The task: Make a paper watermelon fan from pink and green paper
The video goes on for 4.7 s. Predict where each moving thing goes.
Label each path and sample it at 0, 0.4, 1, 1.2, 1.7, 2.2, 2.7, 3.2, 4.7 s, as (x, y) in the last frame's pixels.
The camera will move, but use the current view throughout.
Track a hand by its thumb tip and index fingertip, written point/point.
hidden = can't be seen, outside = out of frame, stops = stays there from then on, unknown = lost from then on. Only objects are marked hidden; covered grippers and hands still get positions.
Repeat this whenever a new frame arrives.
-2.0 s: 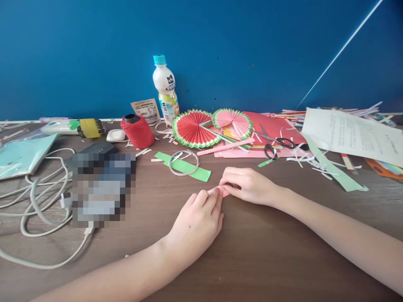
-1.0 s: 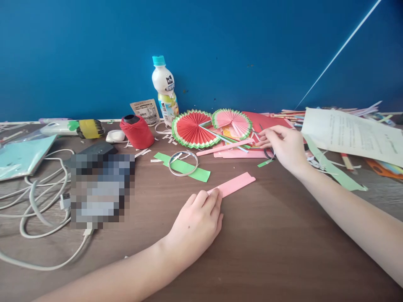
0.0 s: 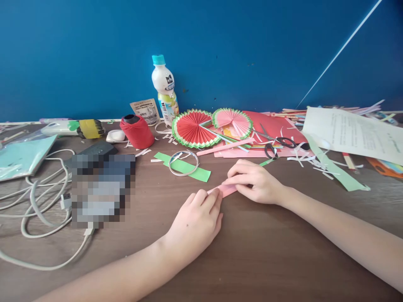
left hand: (219, 212)/(222, 193) (210, 191)/(220, 198) (216, 182)/(221, 188) (217, 183)/(220, 190) (219, 183)/(218, 191) (219, 183)/(221, 189) (221, 183)/(222, 189) (218, 183)/(222, 188) (221, 181)/(222, 186)
right hand: (234, 182)/(224, 188) (226, 186)/(229, 186) (229, 184)/(232, 183) (230, 184)/(232, 182) (230, 184)/(232, 183) (230, 185)/(231, 183) (230, 185)/(230, 183) (230, 185)/(229, 183) (232, 185)/(233, 182)

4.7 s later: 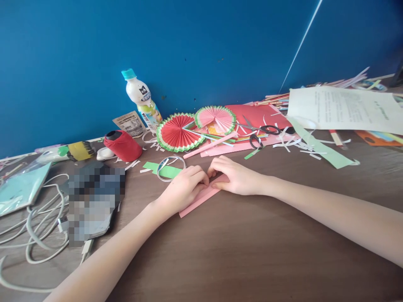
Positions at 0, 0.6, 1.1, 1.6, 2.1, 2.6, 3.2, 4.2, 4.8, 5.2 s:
pink paper strip: (205, 195) (204, 195) (203, 195) (203, 195) (203, 196) (205, 192) (203, 187) stops
left hand: (204, 182)/(206, 187) (203, 182)/(203, 188) (157, 174)/(157, 180) (153, 182)/(166, 178) (160, 216)/(181, 212) (192, 204)/(191, 206) (186, 195)/(185, 201) (181, 195)/(185, 202) (184, 193)/(184, 199) (183, 190)/(185, 194)
right hand: (214, 185)/(214, 183) (213, 185)/(213, 182) (214, 185)/(214, 181) (215, 185)/(213, 182) (214, 185)/(213, 183) (214, 184)/(213, 182) (222, 180)/(223, 181) (223, 178)/(228, 184) (225, 177)/(227, 182) (222, 175)/(226, 177)

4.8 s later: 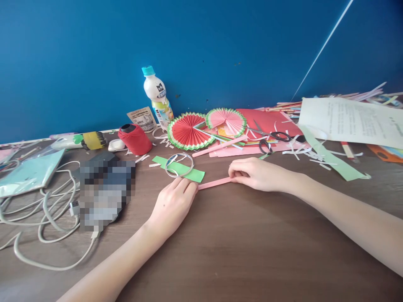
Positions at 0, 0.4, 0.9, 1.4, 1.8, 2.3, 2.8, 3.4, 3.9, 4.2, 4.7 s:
pink paper strip: (213, 183) (213, 183) (216, 182) (211, 183) (214, 184) (220, 181) (220, 181) (234, 125) (225, 142) hidden hidden
thin roll of double-sided tape: (179, 164) (179, 164) (179, 164) (179, 164) (179, 164) (179, 164) (179, 164) (179, 164) (183, 163) (184, 157) (200, 149)
left hand: (194, 188)/(193, 194) (193, 185)/(194, 190) (195, 190)/(207, 187) (200, 197)/(208, 185) (197, 209)/(208, 190) (189, 211)/(206, 194) (193, 193)/(201, 195) (167, 143)/(173, 141) (185, 177)/(181, 172) (187, 160)/(183, 164) (201, 152)/(196, 157)
right hand: (234, 177)/(237, 181) (232, 175)/(236, 176) (231, 173)/(236, 176) (221, 189)/(213, 188) (234, 188)/(218, 182) (252, 178)/(238, 179) (239, 174)/(240, 175) (256, 123)/(259, 124) (245, 131)/(245, 131) (227, 137)/(228, 142) (210, 142)/(207, 140)

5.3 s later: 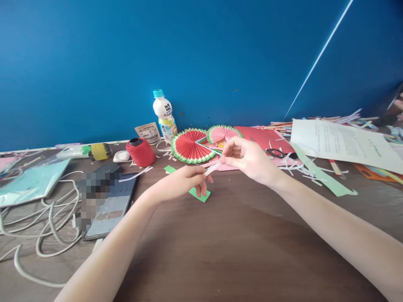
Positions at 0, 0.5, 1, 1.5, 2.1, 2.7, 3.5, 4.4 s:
thin roll of double-sided tape: (210, 169) (212, 167) (208, 169) (206, 171) (196, 177) (191, 185) stops
pink pleated paper fan with green rim: (224, 134) (224, 134) (224, 134) (224, 134) (224, 134) (224, 134) (207, 135) (206, 160)
short piece of white double-sided tape: hidden hidden hidden hidden (234, 132) (231, 112) (222, 93) (217, 114)
left hand: (208, 176)/(212, 185) (199, 174)/(203, 186) (198, 175)/(194, 182) (202, 171)/(207, 178) (197, 185)/(200, 195) (198, 182)/(201, 186) (193, 154)/(197, 146) (201, 159)/(201, 159)
right hand: (219, 160)/(224, 156) (220, 168)/(216, 163) (221, 167)/(221, 170) (223, 174)/(225, 182) (240, 143)/(232, 136) (231, 145)/(227, 121) (234, 131)/(221, 108) (224, 153)/(219, 121)

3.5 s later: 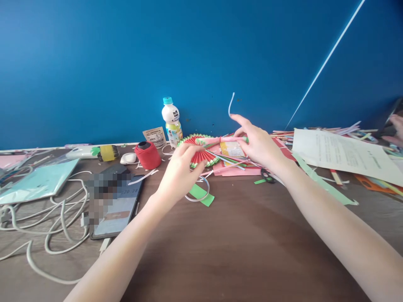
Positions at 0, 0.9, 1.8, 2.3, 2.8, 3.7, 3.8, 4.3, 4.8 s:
pink pleated paper fan with green rim: (215, 142) (215, 166) (226, 175) (220, 173) (216, 171) (213, 174) (213, 173) (211, 170) (207, 165)
short piece of white double-sided tape: (230, 104) (226, 123) (216, 150) (217, 142) (217, 139) (217, 135) (218, 133) (219, 130) (220, 137)
left hand: (202, 159)/(206, 151) (210, 165)/(209, 164) (206, 165)/(209, 164) (205, 163)/(207, 161) (203, 159)/(204, 160) (206, 163)/(205, 165) (209, 163)/(208, 166) (212, 163)/(213, 159) (208, 163)/(206, 161)
right hand: (240, 139)/(229, 117) (231, 160)/(227, 129) (235, 160)/(215, 152) (235, 170)/(219, 147) (229, 172)/(217, 143) (222, 173)/(216, 141) (222, 173)/(217, 140) (219, 171)/(220, 138) (231, 151)/(229, 144)

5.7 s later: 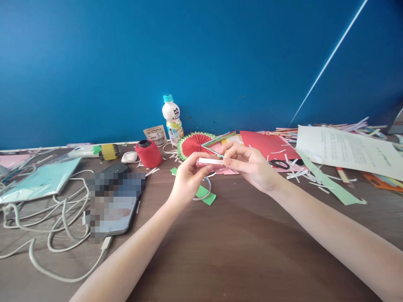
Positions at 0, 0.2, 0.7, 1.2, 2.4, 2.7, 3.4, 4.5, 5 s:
pink pleated paper fan with green rim: (210, 163) (210, 163) (211, 164) (212, 165) (213, 166) (216, 166) (220, 166) (217, 165) (212, 163)
short piece of white double-sided tape: (210, 161) (210, 161) (211, 161) (212, 163) (215, 163) (221, 164) (226, 165) (220, 165) (216, 162)
left hand: (215, 164)/(214, 160) (215, 164)/(214, 161) (216, 165)/(217, 161) (216, 167)/(219, 159) (219, 170)/(221, 167) (216, 169)/(216, 167) (218, 171)/(219, 169) (220, 167)/(217, 164) (210, 162)/(207, 160)
right hand: (223, 161)/(226, 165) (223, 160)/(230, 166) (223, 162)/(231, 167) (222, 164)/(232, 168) (221, 163)/(226, 168) (229, 163)/(225, 165) (234, 161)/(239, 153) (229, 165)/(233, 162) (231, 156)/(231, 162)

